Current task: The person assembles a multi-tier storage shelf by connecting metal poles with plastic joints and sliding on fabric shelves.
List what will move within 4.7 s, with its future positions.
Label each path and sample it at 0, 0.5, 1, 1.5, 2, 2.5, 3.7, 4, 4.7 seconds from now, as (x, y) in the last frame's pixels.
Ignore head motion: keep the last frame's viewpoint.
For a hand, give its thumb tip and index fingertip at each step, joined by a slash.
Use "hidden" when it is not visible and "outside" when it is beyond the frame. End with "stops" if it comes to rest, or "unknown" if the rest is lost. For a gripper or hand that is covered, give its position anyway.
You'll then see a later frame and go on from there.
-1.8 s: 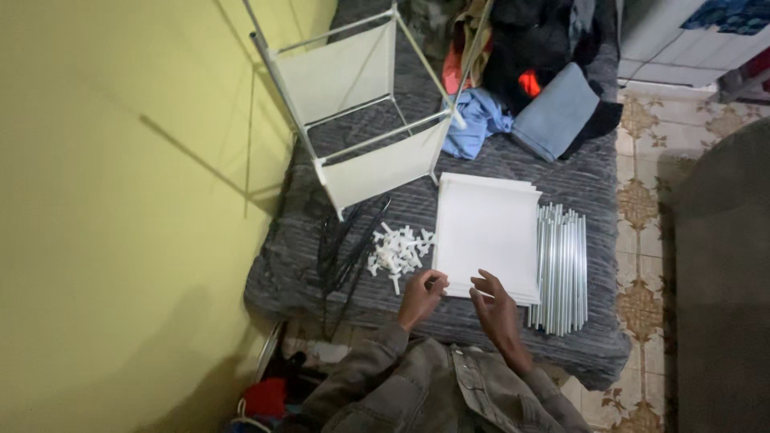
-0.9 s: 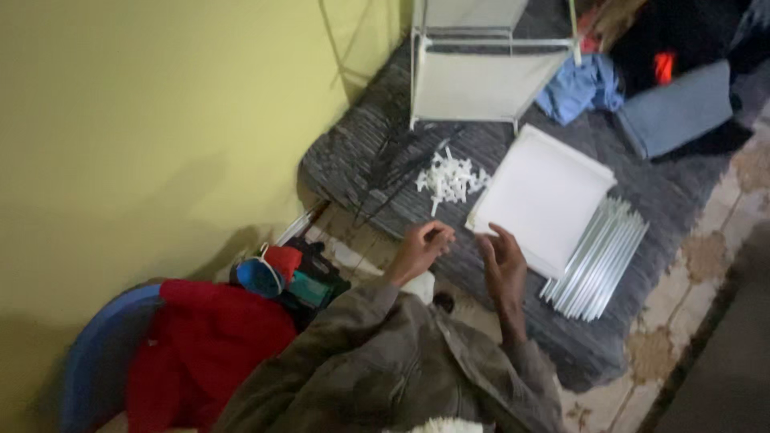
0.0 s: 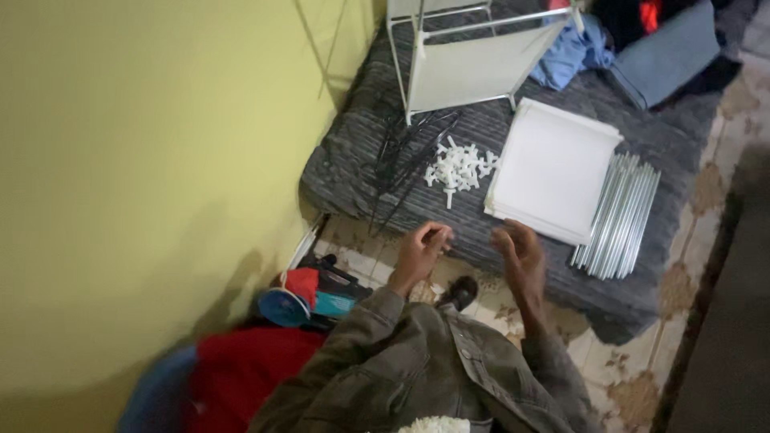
metal shelf frame with white fabric panels: (463, 42) (463, 42) (463, 42) (463, 42) (463, 42) (484, 5) (469, 78) (473, 95) (446, 88)
silver metal pole: (421, 14) (421, 14) (421, 14) (421, 14) (421, 14) (494, 13) (485, 198) (473, 203) (496, 180)
left hand: (446, 236)/(451, 233) (399, 218)/(407, 220) (407, 189)/(412, 184) (457, 132)/(459, 123) (474, 24)/outside (462, 33)/(465, 18) (442, 142)/(452, 146) (440, 139)/(446, 142) (434, 123)/(451, 122)
right hand: (500, 229)/(505, 219) (454, 227)/(457, 214) (458, 170)/(455, 159) (469, 122)/(466, 113) (471, 74)/(486, 52) (472, 111)/(493, 98) (456, 144)/(453, 140) (448, 147)/(447, 143) (451, 130)/(448, 124)

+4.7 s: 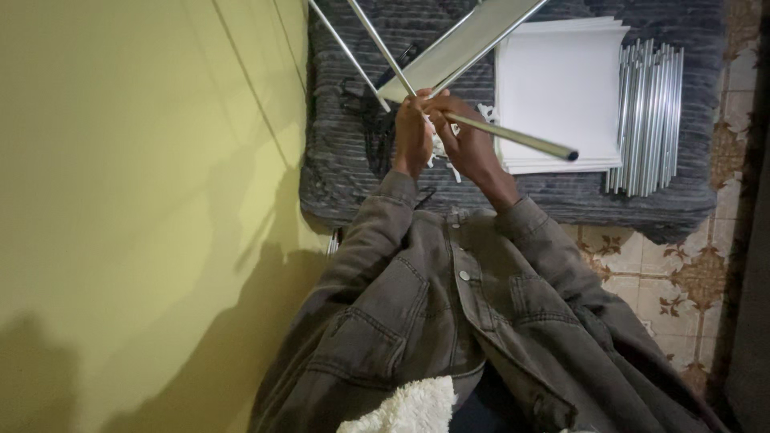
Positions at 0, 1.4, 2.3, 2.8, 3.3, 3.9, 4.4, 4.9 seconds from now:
metal shelf frame with white fabric panels: (415, 30) (459, 42) stops
silver metal pole: (505, 133) (457, 26) stops
black clothes hanger: (423, 198) hidden hidden (425, 168) (410, 174) (425, 181) (415, 189) (428, 201)
left hand: (413, 107)/(432, 93) (423, 143)/(434, 137) (385, 181)/(388, 177) (407, 168)/(411, 164) (422, 168)/(424, 170) (430, 184)/(430, 180) (422, 187)/(426, 187) (414, 215)/(418, 210)
right hand: (434, 116)/(429, 109) (495, 117)/(491, 124) (419, 133)/(421, 132) (434, 162)/(440, 162) (420, 162)/(418, 160) (423, 169)/(423, 169) (416, 180)/(420, 181) (431, 199)/(430, 198)

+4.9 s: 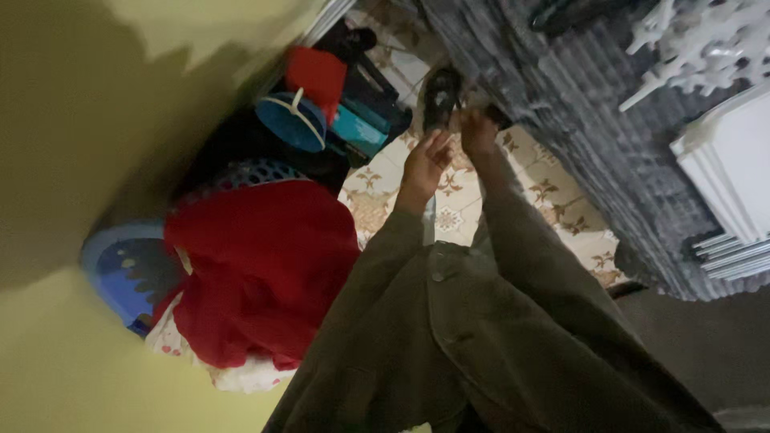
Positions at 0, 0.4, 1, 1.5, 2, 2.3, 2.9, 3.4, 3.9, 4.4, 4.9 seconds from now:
black clothes hanger: (455, 118) (463, 152) (568, 298) (613, 382) outside outside outside outside (766, 196) outside outside
left hand: (427, 139)/(436, 134) (433, 158)/(443, 154) (496, 218)/(505, 225) (562, 260)/(566, 263) (675, 334)/(644, 336) (674, 340)/(653, 341) (709, 243)/(694, 213) (766, 165)/(760, 146) outside outside outside
right hand: (460, 122)/(461, 117) (500, 155)/(498, 152) (591, 283)/(578, 271) (613, 354)/(612, 353) outside/(656, 423) (642, 363)/(630, 349) (654, 328)/(648, 317) (623, 251)/(622, 244) (641, 202)/(627, 199) (664, 132)/(690, 110) (676, 187)/(684, 163)

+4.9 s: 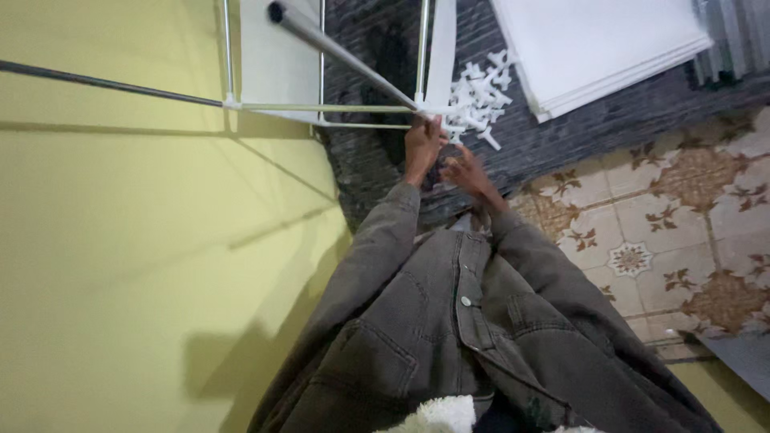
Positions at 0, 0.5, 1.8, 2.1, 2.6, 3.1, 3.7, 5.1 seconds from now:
metal shelf frame with white fabric panels: (331, 54) (341, 78) (365, 66) (386, 85) (374, 88) (387, 53) stops
silver metal pole: (343, 58) (363, 137) (437, 217) (541, 211) (504, 168) (508, 126) (508, 126) (567, 170)
left hand: (439, 119)/(438, 122) (403, 172)/(405, 164) (390, 162)/(411, 152) (423, 206)/(445, 197) (412, 211)/(423, 211) (393, 219)/(403, 213) (413, 198)/(419, 197) (521, 185)/(518, 163)
right hand: (453, 163)/(457, 146) (446, 171)/(453, 155) (502, 171)/(489, 148) (548, 190)/(524, 178) (498, 181)/(506, 162) (478, 205)/(493, 194) (487, 185)/(495, 173) (523, 152)/(506, 176)

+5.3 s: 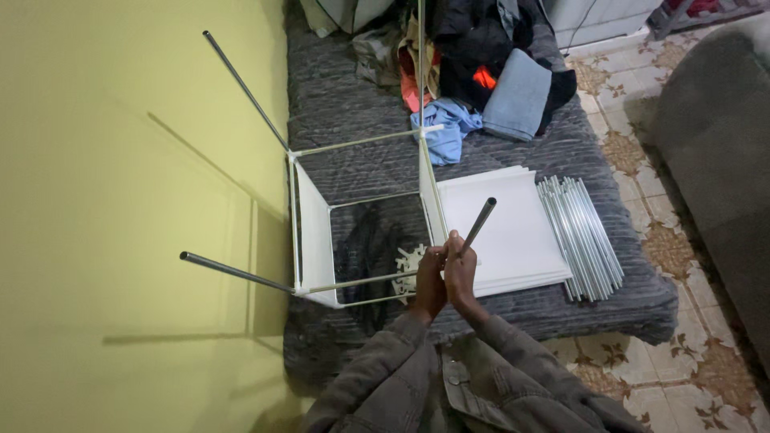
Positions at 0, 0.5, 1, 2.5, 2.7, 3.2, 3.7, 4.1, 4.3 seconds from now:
silver metal pole: (475, 230) (480, 227) (468, 229) (464, 229) (459, 230) (457, 224) (457, 219) (474, 201) (488, 199)
left hand: (455, 261)/(452, 252) (455, 262)/(449, 258) (453, 264)/(447, 260) (442, 268)/(438, 258) (437, 266)/(437, 253) (441, 249)/(433, 236) (439, 258)/(436, 248) (442, 262)/(436, 252) (447, 264)/(441, 252)
right hand: (456, 235)/(449, 257) (458, 232)/(452, 259) (441, 236)/(440, 260) (439, 234)/(440, 261) (433, 236)/(435, 262) (438, 232)/(427, 239) (440, 227)/(432, 253) (442, 220)/(444, 245) (451, 221)/(450, 244)

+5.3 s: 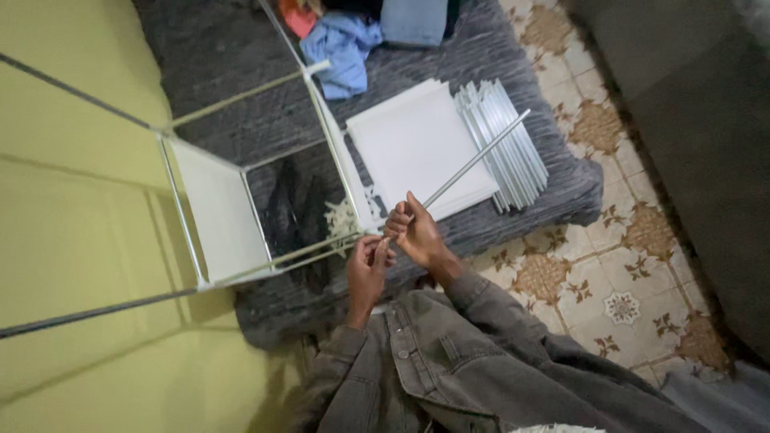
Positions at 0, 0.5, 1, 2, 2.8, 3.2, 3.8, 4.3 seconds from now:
silver metal pole: (457, 176) (450, 151) (441, 223) (480, 121) (481, 96) stops
left hand: (384, 244)/(383, 239) (407, 254)/(408, 256) (439, 278)/(445, 282) (488, 174)/(492, 178) (480, 174)/(484, 176) (489, 174)/(492, 176) (484, 175)/(488, 176) (480, 177)/(483, 180)
right hand: (412, 194)/(404, 214) (406, 211)/(404, 230) (443, 272)/(435, 270) (500, 209)/(497, 209) (501, 187)/(500, 189) (503, 186)/(502, 187) (506, 189)/(498, 188) (509, 194)/(500, 200)

